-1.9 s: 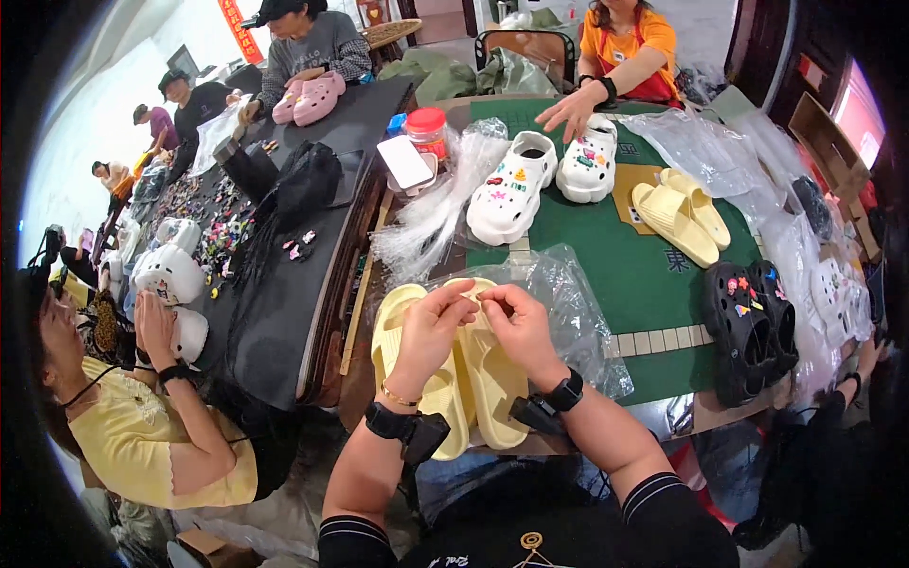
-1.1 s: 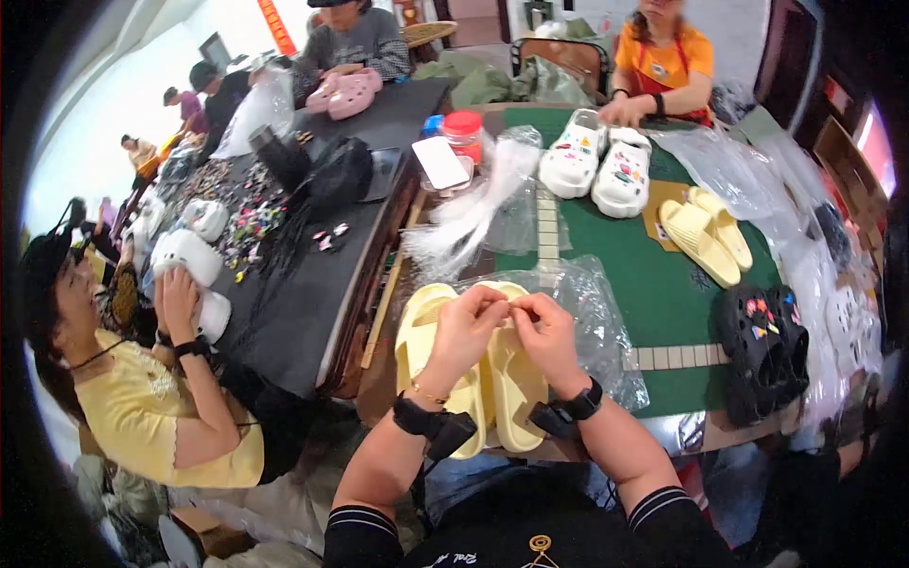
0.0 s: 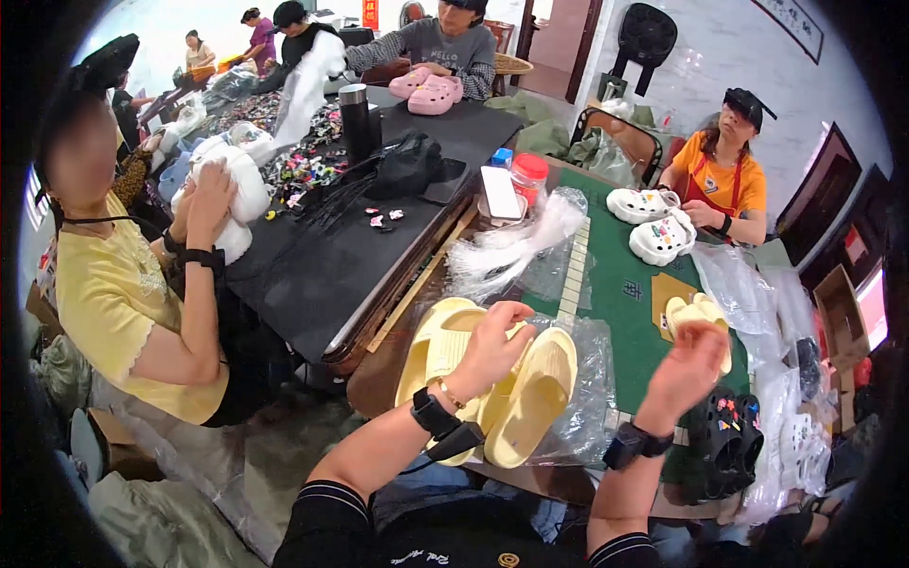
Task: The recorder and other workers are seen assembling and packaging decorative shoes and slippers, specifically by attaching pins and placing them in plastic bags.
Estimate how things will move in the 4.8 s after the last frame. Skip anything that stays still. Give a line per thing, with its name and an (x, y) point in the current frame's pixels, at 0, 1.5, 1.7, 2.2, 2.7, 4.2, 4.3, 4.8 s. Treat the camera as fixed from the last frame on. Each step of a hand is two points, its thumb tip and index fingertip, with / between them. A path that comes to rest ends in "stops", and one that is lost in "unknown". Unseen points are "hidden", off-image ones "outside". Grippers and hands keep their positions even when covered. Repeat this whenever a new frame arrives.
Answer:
pale yellow slide slipper: (454, 386) (608, 317) (668, 327) (655, 331) stops
pale yellow slide slipper: (533, 395) (669, 318) (713, 323) (699, 344) stops
pale yellow slide slipper: hidden (488, 372) (488, 372) (492, 371) (493, 366) (492, 369) (494, 369) (515, 343)
left hand: (531, 327)/(527, 313) (422, 362)/(429, 347) (429, 360)/(436, 348) (443, 367)/(445, 352) (388, 416)/(395, 417) (552, 393)/(554, 406) (520, 355)/(520, 369) (342, 487)/(335, 470)
right hand: (714, 331)/(706, 326) (656, 328)/(659, 328) (679, 331)/(698, 318) (477, 393)/(488, 378) (454, 376)/(474, 368) (443, 375)/(459, 348) (445, 377)/(459, 348) (479, 372)/(463, 362)

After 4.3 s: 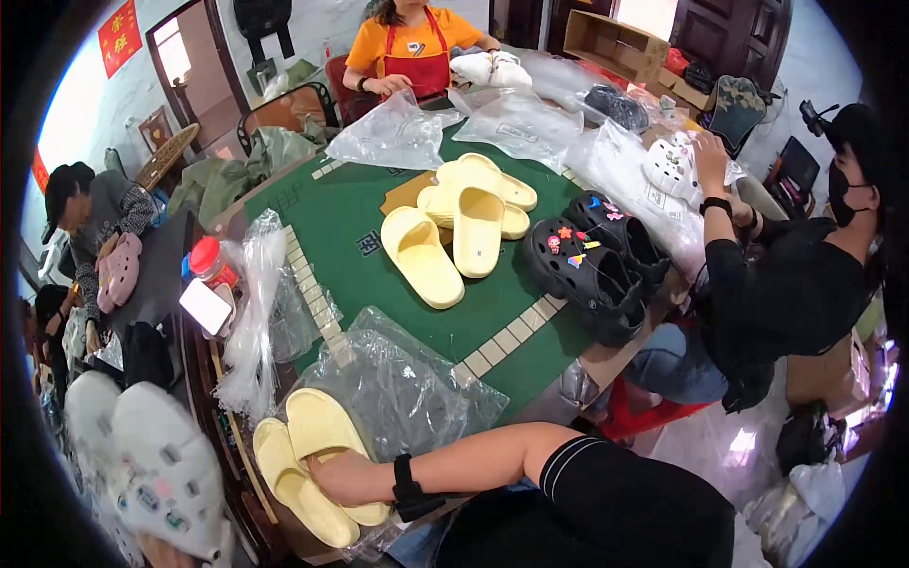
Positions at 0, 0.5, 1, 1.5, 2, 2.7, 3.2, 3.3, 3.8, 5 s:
pale yellow slide slipper: (297, 483) (297, 483) (297, 483) (297, 483) (297, 483) (297, 483) (297, 483) (297, 483) (304, 481) (334, 259)
pale yellow slide slipper: (335, 452) (297, 453) (297, 453) (297, 453) (297, 453) (297, 453) (297, 453) (297, 453) (321, 453) (420, 282)
white clog with colorful charms: hidden hidden hidden (255, 400) (256, 436) (253, 442) (259, 425) (245, 425) (141, 455) (300, 471)
white clog with colorful charms: (373, 442) (373, 442) (373, 442) (373, 442) (373, 442) (355, 426) (348, 416) (330, 417) (180, 459) (368, 424)
left hand: (313, 453)/(325, 464) outside outside (250, 408)/(229, 382) (334, 435)/(304, 429) (320, 414)/(311, 419) (313, 415)/(304, 415) (286, 416)/(282, 416) (164, 517)/(156, 492) (340, 481)/(327, 470)
right hand: (328, 484)/(310, 453) (330, 467)/(311, 477) (361, 516)/(345, 506) (420, 519)/(415, 510) (415, 499)/(408, 496) (412, 491)/(406, 483) (408, 480)/(407, 475) (405, 479)/(409, 473) (314, 484)/(329, 458) (408, 356)/(432, 351)

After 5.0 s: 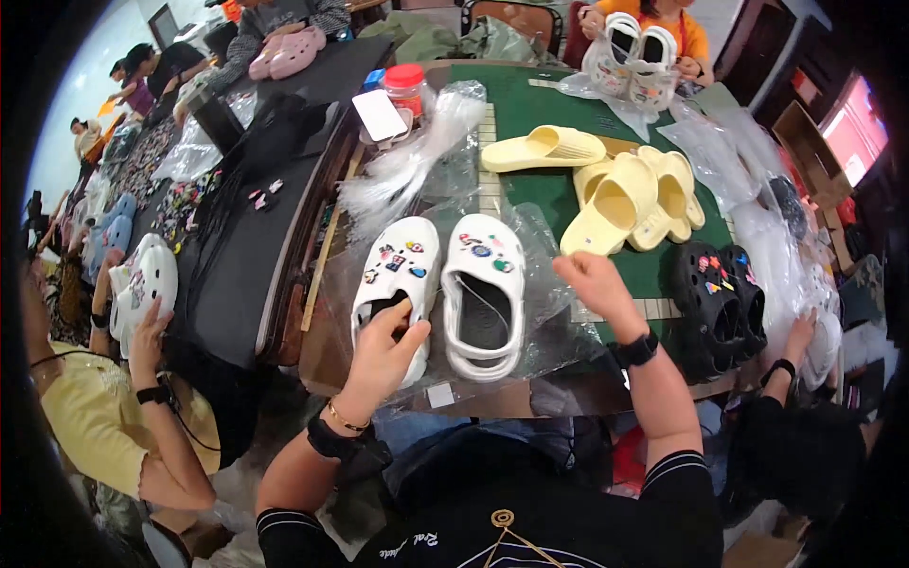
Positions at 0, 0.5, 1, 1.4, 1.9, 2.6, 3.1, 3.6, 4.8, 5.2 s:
thin translucent plastic tie: hidden hidden hidden (488, 327) (486, 331) (483, 335) hidden hidden (486, 420) (423, 377)
left hand: (418, 327)/(410, 310) (379, 338)/(367, 306) (439, 385)/(428, 356) (417, 338)/(410, 318) (446, 365)/(442, 345) (421, 402)/(406, 402) (421, 396)/(406, 395) (450, 374)/(448, 353) (487, 409)/(485, 394) (407, 359)/(417, 354)
right hand: (554, 264)/(568, 276) (509, 315)/(526, 269) (505, 331)/(511, 295) (510, 350)/(514, 335) (516, 316)/(516, 292) (517, 369)/(522, 353) (509, 281)/(511, 264) (512, 294)/(516, 272) (450, 436)/(436, 407) (504, 386)/(499, 369)

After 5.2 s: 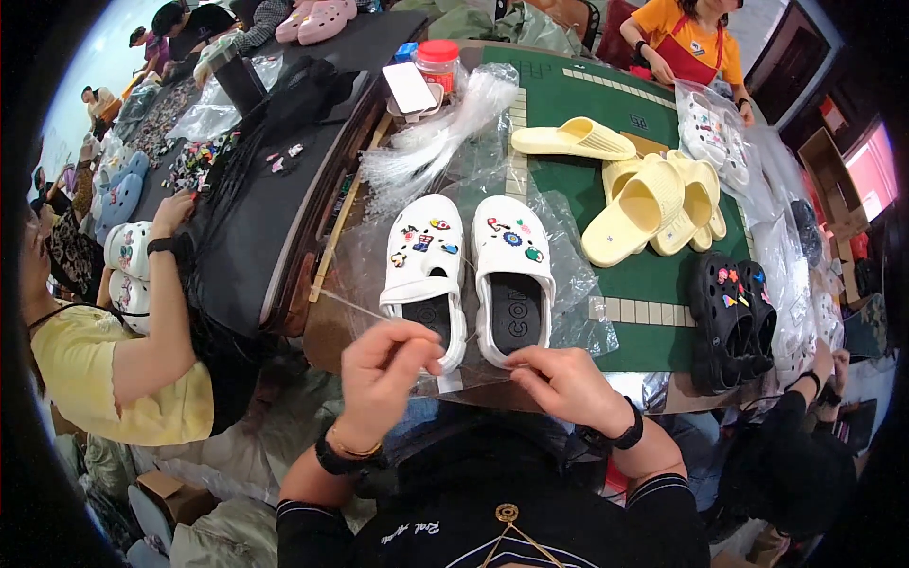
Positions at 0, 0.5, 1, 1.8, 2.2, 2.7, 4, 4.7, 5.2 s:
thin translucent plastic tie: (433, 362) (428, 374) (474, 421) (457, 406) (459, 377) (460, 339) (475, 346) stops
left hand: (420, 342)/(431, 337) (386, 337)/(399, 336) (419, 379)/(419, 391) (411, 355)/(410, 362) (429, 319)/(421, 324) (409, 319)/(399, 327) (450, 376)/(444, 349) (451, 393)/(449, 371) (451, 394)/(449, 370)
right hand: (514, 378)/(511, 359) (500, 409)/(492, 393) (536, 389)/(539, 384) (509, 388)/(509, 380) (532, 343)/(530, 338) (516, 308)/(516, 301) stops

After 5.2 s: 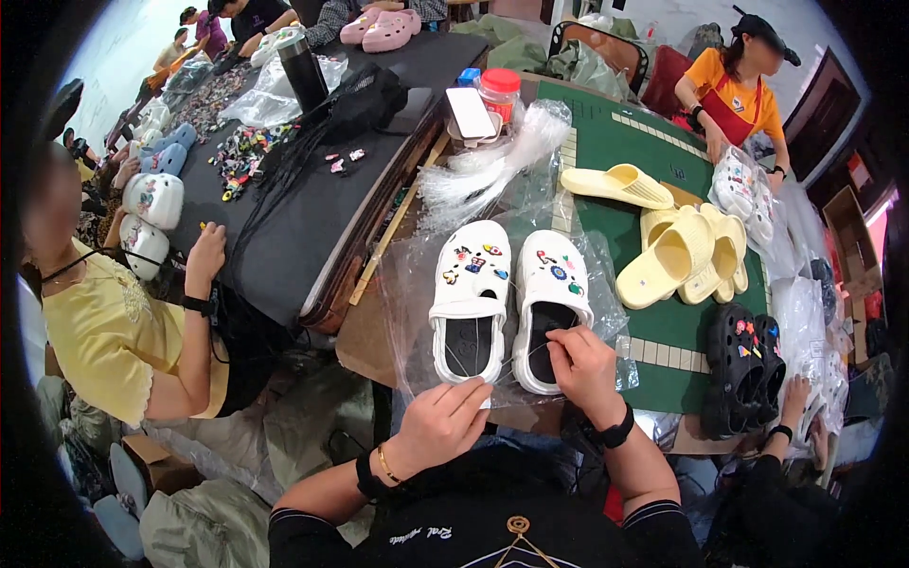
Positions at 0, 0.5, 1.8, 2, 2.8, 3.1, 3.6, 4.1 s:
thin translucent plastic tie: (511, 366) (508, 361) (508, 313) (514, 312) (510, 238) (506, 240) stops
left hand: (482, 411)/(485, 388) (467, 363)/(470, 334) (418, 259)/(428, 263) (436, 226)/(450, 228) (491, 241)/(503, 242) (481, 239)/(492, 236) (477, 233)/(485, 231) (492, 244)/(497, 248)
right hand: (556, 345)/(555, 337) (561, 346)/(564, 316) (583, 277)/(583, 275) (585, 236)/(587, 238) (530, 235)/(521, 227) (522, 243)/(513, 237) (506, 252)/(499, 249) (508, 248)/(510, 245)

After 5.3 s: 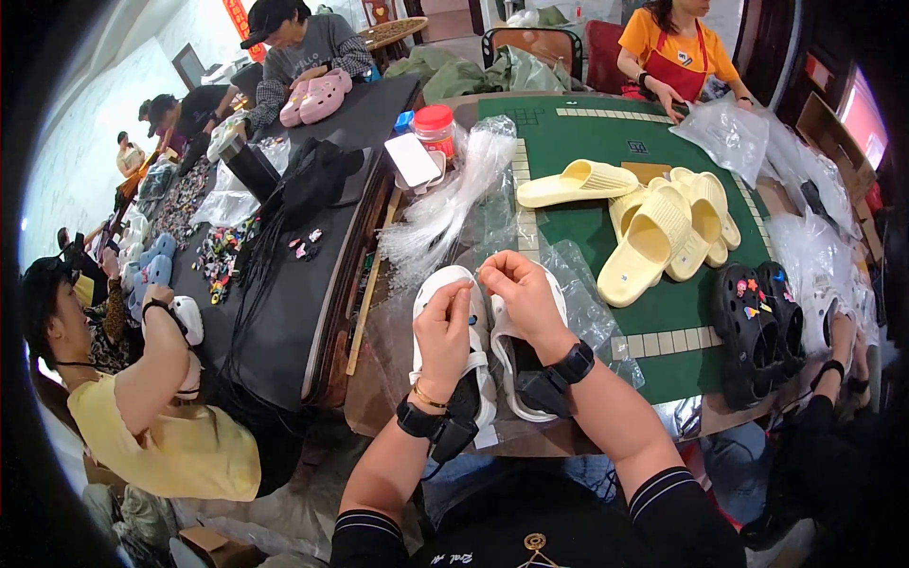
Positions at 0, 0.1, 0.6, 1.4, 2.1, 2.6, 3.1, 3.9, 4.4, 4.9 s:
left hand: (464, 292)/(467, 285) (463, 292)/(466, 284) (461, 293)/(466, 288) (458, 293)/(463, 295) (461, 295)/(465, 298) (469, 295)/(472, 297) (411, 331)/(395, 304) (444, 353)/(432, 339) (446, 365)/(426, 338) (442, 388)/(410, 350)
right hand: (483, 270)/(481, 273) (482, 271)/(480, 275) (477, 280)/(477, 284) (476, 291)/(477, 295) (478, 292)/(480, 296) (486, 277)/(487, 281) (823, 236)/(817, 234) (531, 353)/(537, 329) (521, 384)/(524, 367) (506, 370)/(512, 334)

